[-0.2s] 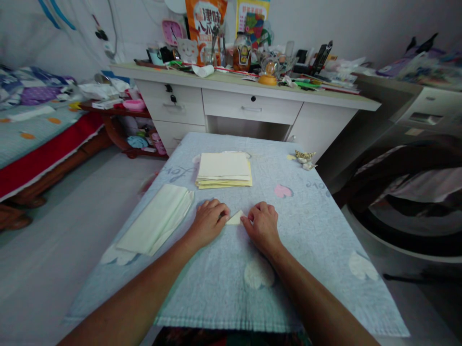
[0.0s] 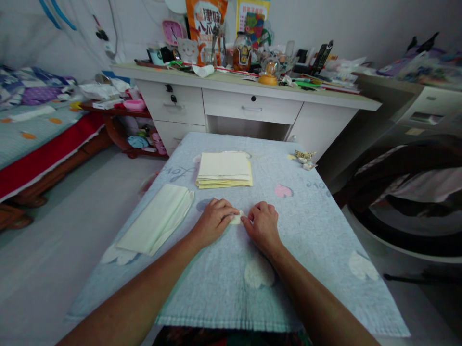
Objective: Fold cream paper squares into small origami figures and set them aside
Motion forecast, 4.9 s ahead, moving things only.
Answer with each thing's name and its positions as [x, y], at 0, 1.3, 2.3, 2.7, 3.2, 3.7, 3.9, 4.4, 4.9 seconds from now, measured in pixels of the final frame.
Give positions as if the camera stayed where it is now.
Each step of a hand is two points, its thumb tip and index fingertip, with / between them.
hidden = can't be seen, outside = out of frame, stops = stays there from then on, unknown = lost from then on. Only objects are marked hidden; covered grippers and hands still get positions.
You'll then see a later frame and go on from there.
left hand: [234, 215]/[240, 214] [236, 220]/[243, 215] [236, 223]/[243, 215] [236, 222]/[242, 214] [238, 222]/[243, 214] [227, 220]/[233, 205] [225, 220]/[232, 207] [232, 221]/[229, 216] [233, 221]/[229, 217]
right hand: [244, 217]/[249, 220] [241, 220]/[249, 212] [248, 220]/[255, 202] [259, 219]/[266, 196] [240, 218]/[250, 196] [239, 220]/[247, 195] [240, 220]/[247, 195] [239, 220]/[246, 195] [246, 220]/[252, 195]

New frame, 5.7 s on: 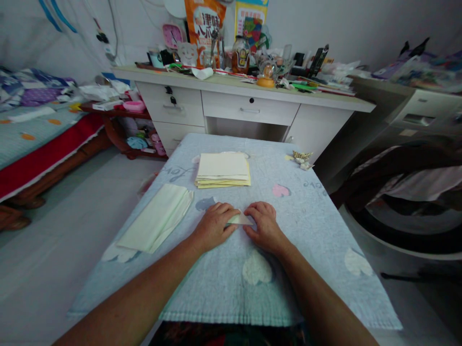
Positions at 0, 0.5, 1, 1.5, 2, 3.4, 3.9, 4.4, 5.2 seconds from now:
left hand: [237, 226]/[242, 214] [238, 223]/[242, 212] [237, 224]/[242, 212] [239, 222]/[242, 209] [238, 222]/[240, 207] [238, 219]/[235, 206] [241, 228]/[240, 207] [240, 227]/[239, 209] [235, 215]/[235, 215]
right hand: [246, 227]/[244, 215] [247, 219]/[245, 213] [246, 215]/[242, 210] [241, 219]/[251, 204] [242, 219]/[243, 213] [241, 215]/[242, 221] [239, 216]/[240, 224] [240, 214]/[243, 222] [247, 229]/[240, 220]

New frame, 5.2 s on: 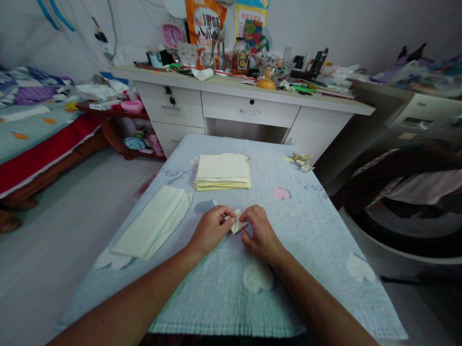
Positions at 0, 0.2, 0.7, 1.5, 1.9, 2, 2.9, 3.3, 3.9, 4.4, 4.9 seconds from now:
left hand: [235, 219]/[235, 219] [234, 219]/[238, 217] [233, 231]/[240, 224] [233, 223]/[233, 226] [232, 220]/[232, 224] [232, 219]/[232, 224] [232, 220]/[228, 221] [232, 216]/[241, 213] stops
right hand: [247, 234]/[241, 224] [247, 231]/[240, 226] [249, 228]/[243, 227] [247, 222]/[245, 224] [247, 220]/[247, 223] [247, 220]/[247, 223] [246, 219]/[248, 221] [246, 219]/[248, 221] [247, 218]/[249, 221] [242, 217]/[248, 217] [238, 219]/[248, 216]

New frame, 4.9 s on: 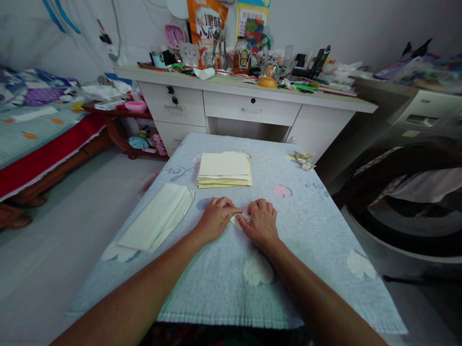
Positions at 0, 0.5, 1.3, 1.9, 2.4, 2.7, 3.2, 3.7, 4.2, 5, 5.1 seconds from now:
small folded cream paper: [237, 221] [238, 220] [240, 220] [239, 218] [240, 217] [239, 221] [241, 218] [246, 215] [242, 218] stops
left hand: [232, 213]/[244, 211] [234, 217]/[239, 207] [232, 217]/[243, 211] [235, 218]/[242, 203] [239, 217]/[241, 212] [239, 216]/[237, 218] [239, 216]/[233, 217] [238, 220]/[240, 210] [231, 220]/[237, 221] [238, 226]/[239, 228] [238, 225]/[239, 227]
right hand: [239, 215]/[249, 213] [239, 215]/[249, 213] [251, 216]/[253, 211] [242, 218]/[247, 215] [242, 215]/[242, 219] [241, 215]/[243, 223] [243, 215]/[243, 214] [248, 218]/[247, 219] [250, 224]/[243, 218] [249, 226]/[244, 223] [248, 225]/[244, 225]

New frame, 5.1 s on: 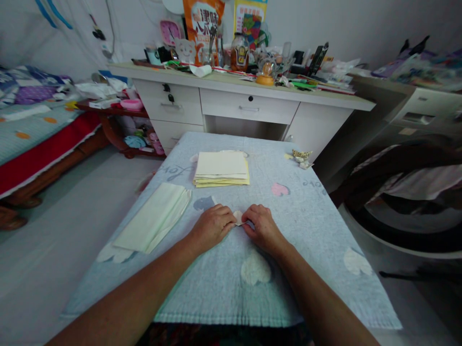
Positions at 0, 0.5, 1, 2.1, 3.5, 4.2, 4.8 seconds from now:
left hand: [235, 224]/[236, 226] [234, 220]/[231, 223] [232, 216]/[230, 220] [233, 215]/[229, 219] [236, 223]/[232, 219] [235, 223]/[237, 220] [239, 227]/[239, 223]

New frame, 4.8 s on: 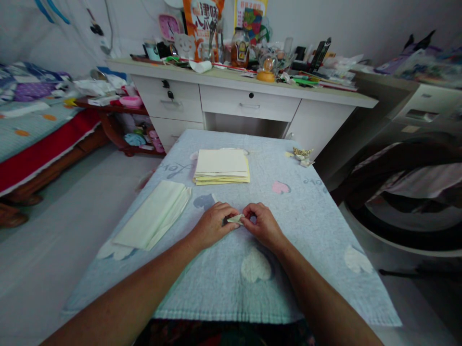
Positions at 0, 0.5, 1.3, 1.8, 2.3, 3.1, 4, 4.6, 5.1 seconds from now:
left hand: [239, 225]/[239, 221] [240, 222]/[238, 224] [239, 224]/[241, 219] [231, 223]/[235, 225] [234, 225]/[236, 227] [237, 227]/[238, 231] [237, 221]/[233, 221] [239, 219]/[232, 219] [237, 214]/[229, 216]
right hand: [243, 218]/[242, 219] [241, 220]/[242, 221] [246, 219]/[245, 219] [244, 222]/[245, 223] [243, 224]/[244, 226] [244, 227]/[243, 230] [245, 216]/[246, 220] [242, 217]/[245, 220] [233, 225]/[241, 218]

